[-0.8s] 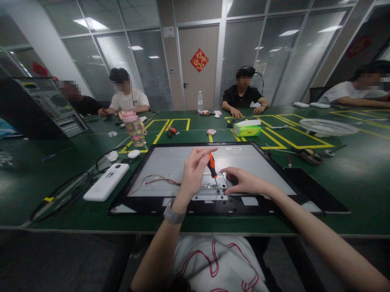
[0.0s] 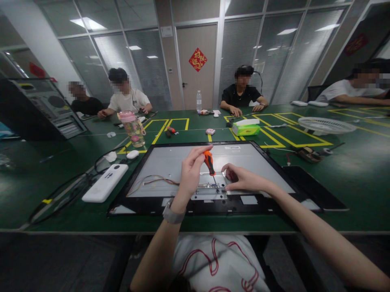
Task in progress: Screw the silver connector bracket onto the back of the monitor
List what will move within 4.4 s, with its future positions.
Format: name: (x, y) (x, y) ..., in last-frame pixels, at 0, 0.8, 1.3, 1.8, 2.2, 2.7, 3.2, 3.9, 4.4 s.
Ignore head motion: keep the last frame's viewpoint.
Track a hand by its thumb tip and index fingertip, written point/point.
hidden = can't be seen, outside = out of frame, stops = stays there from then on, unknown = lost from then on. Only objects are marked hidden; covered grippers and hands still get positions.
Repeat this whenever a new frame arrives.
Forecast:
left hand: (204, 154)/(213, 149) (210, 156)/(215, 152) (208, 155)/(216, 149) (215, 159)/(214, 154) (211, 156)/(215, 151) (207, 153)/(214, 149) (211, 156)/(216, 153) (209, 155)/(215, 153) (207, 154)/(216, 150)
right hand: (224, 190)/(222, 176) (226, 192)/(227, 184) stops

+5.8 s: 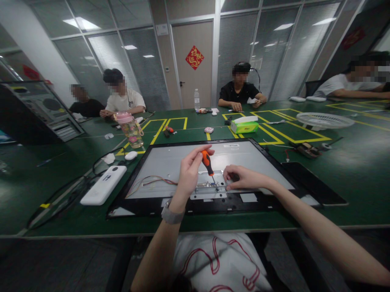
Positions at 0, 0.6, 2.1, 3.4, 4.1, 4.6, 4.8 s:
left hand: (202, 153)/(210, 146) (211, 156)/(212, 151) (204, 153)/(210, 146) (209, 156)/(211, 153) (201, 152)/(211, 147) (207, 154)/(211, 151) (203, 152)/(210, 146)

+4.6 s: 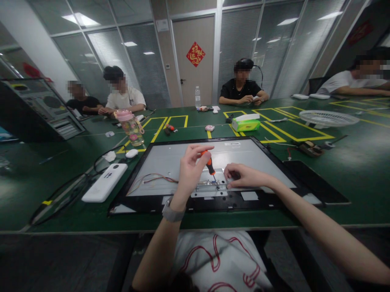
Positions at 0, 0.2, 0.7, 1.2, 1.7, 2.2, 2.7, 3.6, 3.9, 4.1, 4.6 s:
right hand: (226, 188)/(228, 181) (227, 188)/(228, 181) (226, 188)/(228, 181) (231, 180)/(228, 180) (231, 170)/(231, 173) (231, 172)/(239, 174) (242, 177)/(249, 175) (237, 170)/(244, 166) (227, 182)/(230, 177) (227, 190)/(225, 179) (226, 188)/(228, 182)

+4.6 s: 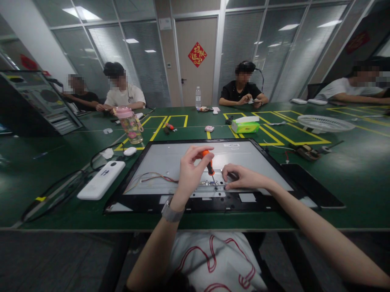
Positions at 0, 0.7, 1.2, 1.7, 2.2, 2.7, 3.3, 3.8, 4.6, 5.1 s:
orange and black screwdriver: (210, 169) (211, 168) (214, 182) (213, 175) (211, 168) (208, 166) (208, 170) (210, 167) (213, 167) (213, 170)
left hand: (212, 154)/(213, 150) (211, 152)/(214, 149) (216, 158)/(217, 144) (218, 161)/(222, 145) (214, 156)/(217, 147) (205, 150)/(209, 143) (212, 155)/(212, 149) (205, 153)/(215, 144) (210, 156)/(217, 147) (219, 163)/(219, 151)

